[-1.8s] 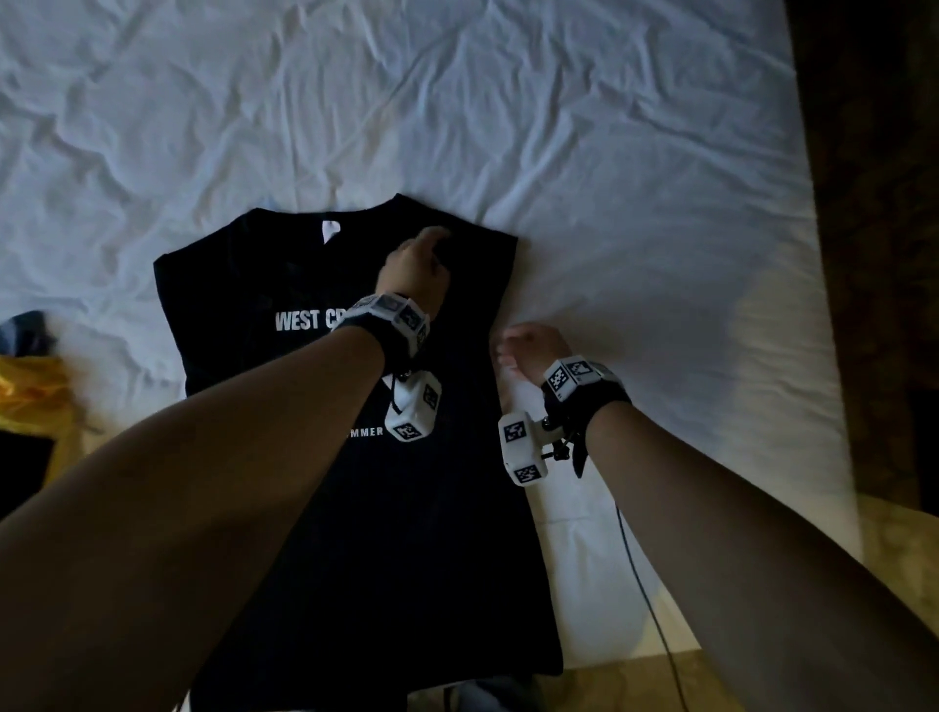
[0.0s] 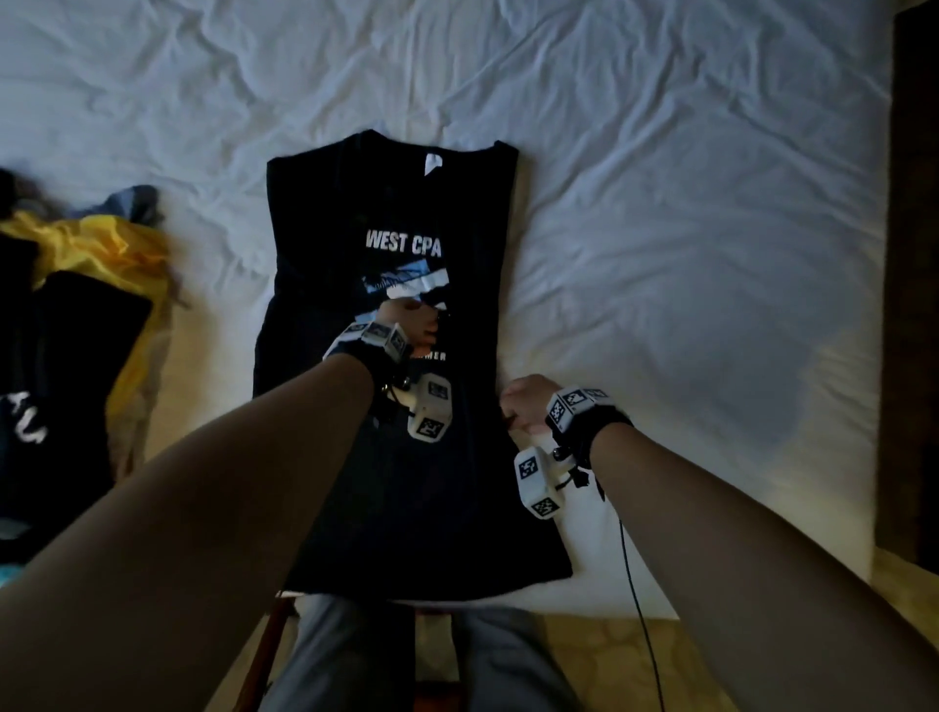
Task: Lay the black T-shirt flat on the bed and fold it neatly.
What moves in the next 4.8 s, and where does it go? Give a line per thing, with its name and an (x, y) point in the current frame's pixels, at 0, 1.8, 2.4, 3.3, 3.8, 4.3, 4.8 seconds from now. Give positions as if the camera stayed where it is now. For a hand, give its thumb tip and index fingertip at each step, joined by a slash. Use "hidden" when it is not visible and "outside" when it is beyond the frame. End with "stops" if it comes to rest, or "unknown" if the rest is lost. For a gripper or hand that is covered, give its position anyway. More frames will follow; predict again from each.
black T-shirt with small WEST CPA logo: (403, 374) (371, 396) (357, 410) (354, 362) (353, 362) (400, 372) (404, 370)
left hand: (431, 305)/(437, 313) (387, 574)/(378, 562) (297, 437)/(295, 444) (278, 206)/(272, 212) (305, 198)/(311, 176) (329, 178)/(341, 192) (325, 227)/(332, 234)
right hand: (502, 413)/(504, 420) (469, 551)/(464, 533) (415, 440)/(402, 442) (338, 239)/(344, 225) (309, 238)/(325, 207) (411, 206)/(417, 234) (422, 216)/(420, 241)

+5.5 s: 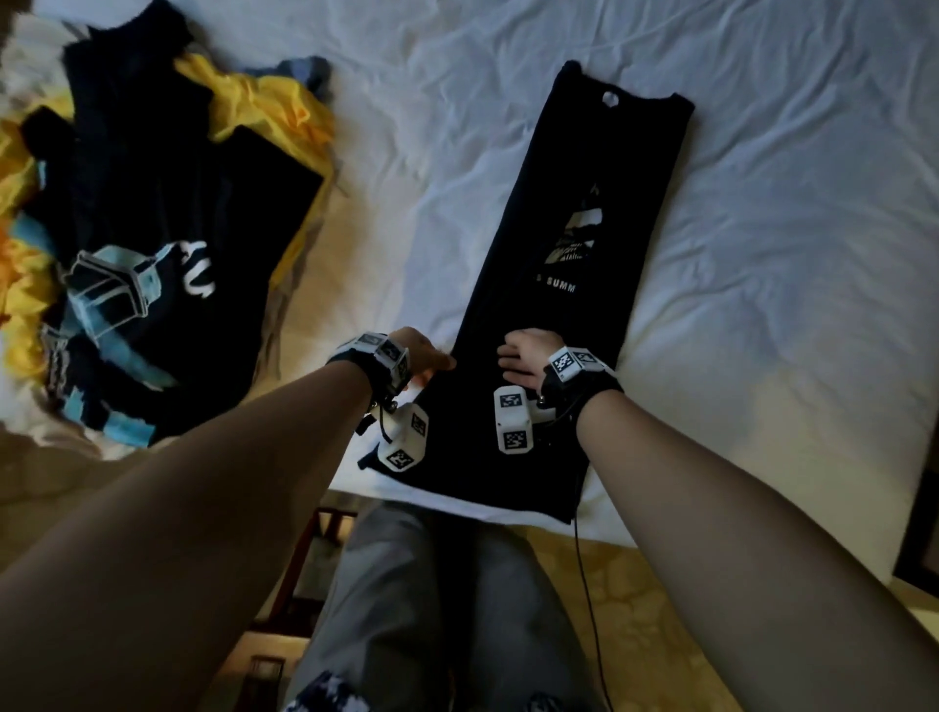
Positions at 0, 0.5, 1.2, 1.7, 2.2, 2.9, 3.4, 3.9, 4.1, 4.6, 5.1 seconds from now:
black T-shirt with small WEST CPA logo: (546, 301) (544, 317) (552, 339) (558, 320) (559, 311) (564, 312) (561, 299) (562, 287) (560, 285) (555, 297) (555, 297)
left hand: (454, 363)/(436, 371) (420, 444)/(397, 399) (461, 478)/(472, 474) (455, 449)/(439, 434) (443, 464)/(436, 461) (536, 266)/(534, 264) (593, 115)/(592, 89) (614, 91)/(603, 94) (606, 84)/(599, 84) (553, 149)/(539, 140) (496, 318)/(474, 307)
right hand: (507, 338)/(501, 338) (483, 415)/(475, 413) (451, 439)/(462, 431) (501, 485)/(491, 454) (518, 482)/(516, 454) (592, 321)/(588, 311) (652, 169)/(639, 157) (638, 102)/(626, 103) (644, 90)/(634, 89) (640, 179)/(635, 168) (610, 346)/(617, 332)

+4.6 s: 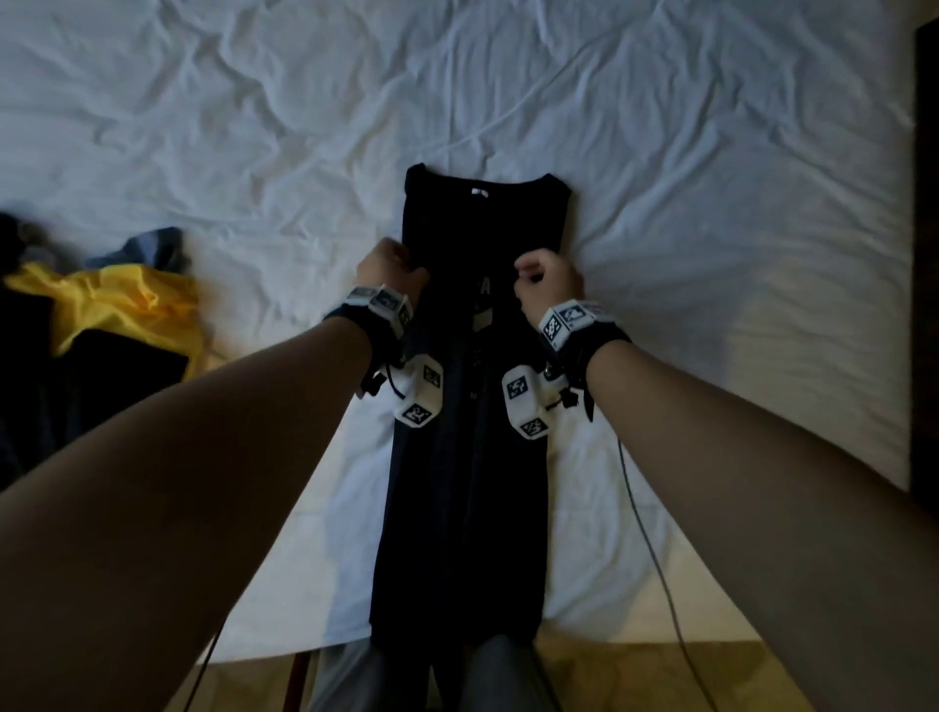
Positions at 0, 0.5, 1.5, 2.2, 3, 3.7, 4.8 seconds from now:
black T-shirt with small WEST CPA logo: (472, 404) (472, 404) (468, 430) (480, 434) (480, 338) (479, 338) (470, 469)
left hand: (421, 272)/(408, 262) (406, 453)/(385, 440) (409, 647)/(387, 616) (419, 564)/(420, 544) (421, 339)/(430, 313) (412, 462)/(404, 464) (382, 577)/(399, 557)
right hand: (521, 281)/(514, 269) (531, 459)/(538, 437) (535, 639)/(545, 610) (538, 578)/(538, 558) (535, 351)/(512, 335) (533, 467)/(535, 468) (543, 591)/(553, 544)

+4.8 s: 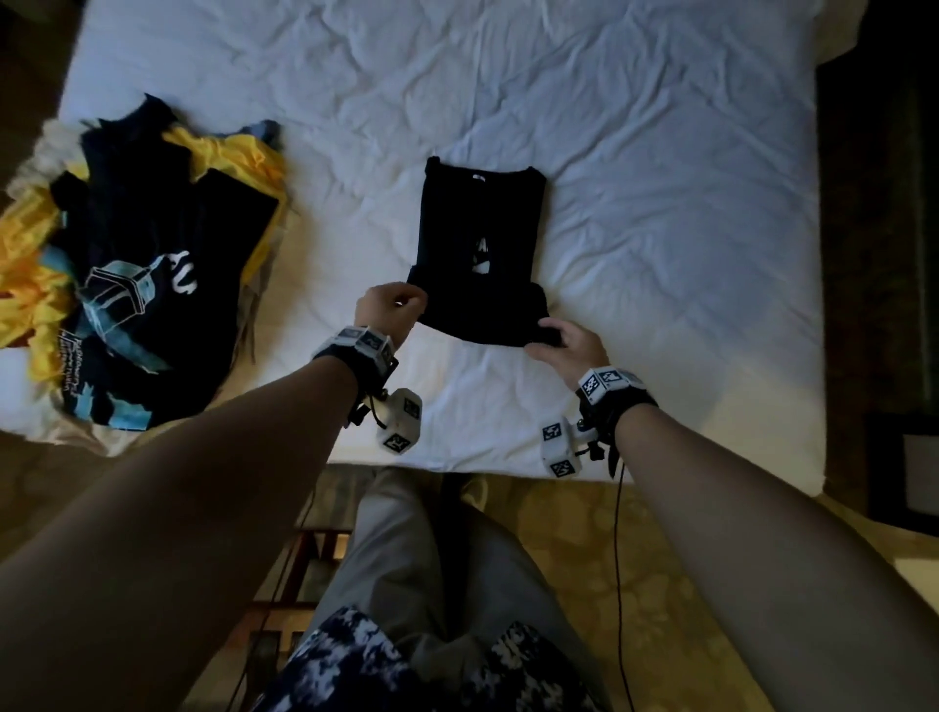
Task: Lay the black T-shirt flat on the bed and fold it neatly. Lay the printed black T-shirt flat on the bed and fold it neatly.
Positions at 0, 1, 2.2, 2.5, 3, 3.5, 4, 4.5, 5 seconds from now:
black T-shirt with small WEST CPA logo: (480, 257) (483, 231) (641, 173) (723, 173) (745, 174) (708, 222) stops
left hand: (416, 305)/(428, 299) (446, 160)/(434, 166) (615, 103)/(620, 95) (718, 116)/(725, 108) (732, 175)/(735, 167) (695, 232)/(688, 241) (633, 174)/(636, 185) (359, 164)/(368, 180) (134, 203)/(137, 212)
right hand: (526, 347)/(535, 325) (536, 173)/(542, 185) (734, 153)/(727, 143) (822, 159)/(814, 145) (834, 168)/(816, 189) (785, 251)/(778, 265) (696, 219)/(702, 227) (456, 188)/(452, 195) (252, 193)/(247, 195)

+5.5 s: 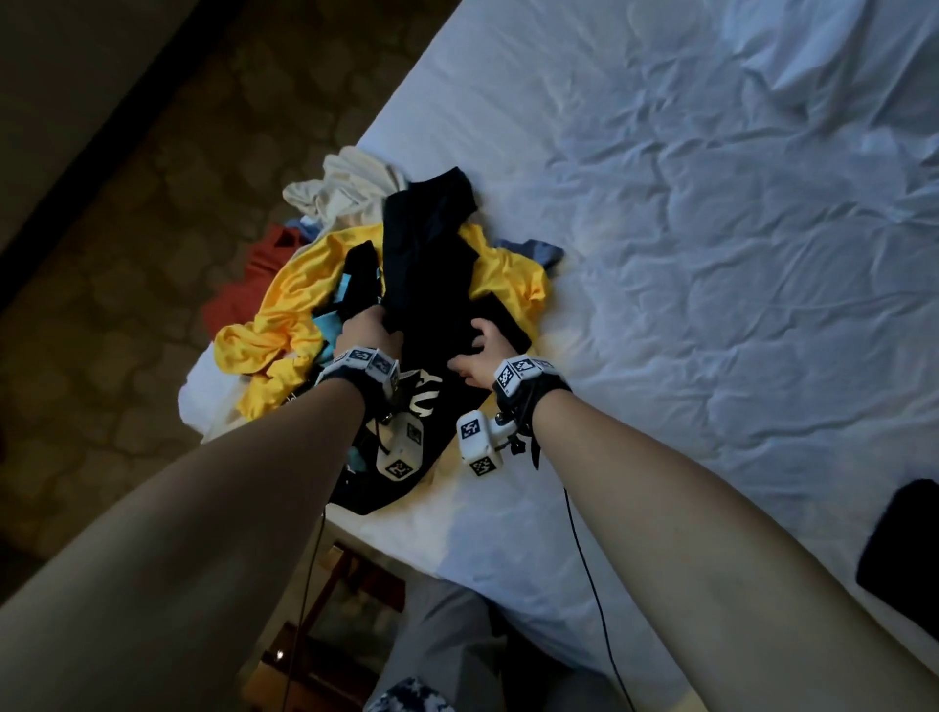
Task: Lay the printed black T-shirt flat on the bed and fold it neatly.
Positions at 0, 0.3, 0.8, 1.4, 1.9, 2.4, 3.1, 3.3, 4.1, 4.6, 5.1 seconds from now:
black T-shirt with teal tower print: (418, 345) (427, 344) (458, 400) outside outside hidden hidden hidden hidden hidden hidden
left hand: (397, 333)/(390, 323) (409, 324)/(399, 322) (531, 272)/(505, 269) (916, 253)/(880, 222) unknown
right hand: (445, 365)/(467, 324) (467, 345)/(460, 347) (612, 354)/(601, 356) outside unknown

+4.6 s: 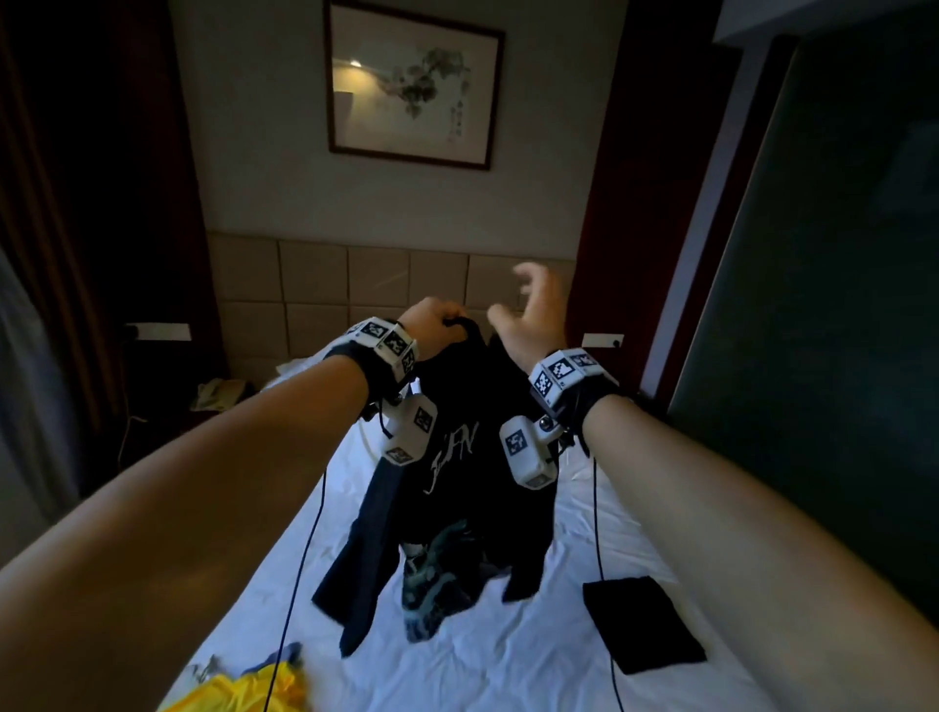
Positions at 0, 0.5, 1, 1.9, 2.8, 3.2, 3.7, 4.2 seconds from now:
black T-shirt with teal tower print: (455, 477) (415, 526) (446, 493) (451, 505) (625, 668) outside (502, 699) (469, 686)
left hand: (465, 327)/(468, 331) (425, 389)/(424, 372) (382, 430)/(373, 421) (384, 346)/(381, 350) (477, 457)/(446, 475) (454, 538)/(428, 554) (415, 560)/(407, 565) (405, 571)/(398, 568)
right hand: (493, 306)/(515, 272) (467, 330)/(465, 344) (513, 329)/(500, 332) (560, 354)/(549, 370) (707, 456)/(727, 483) (623, 506)/(658, 526) (530, 541)/(555, 548) (495, 550)/(497, 556)

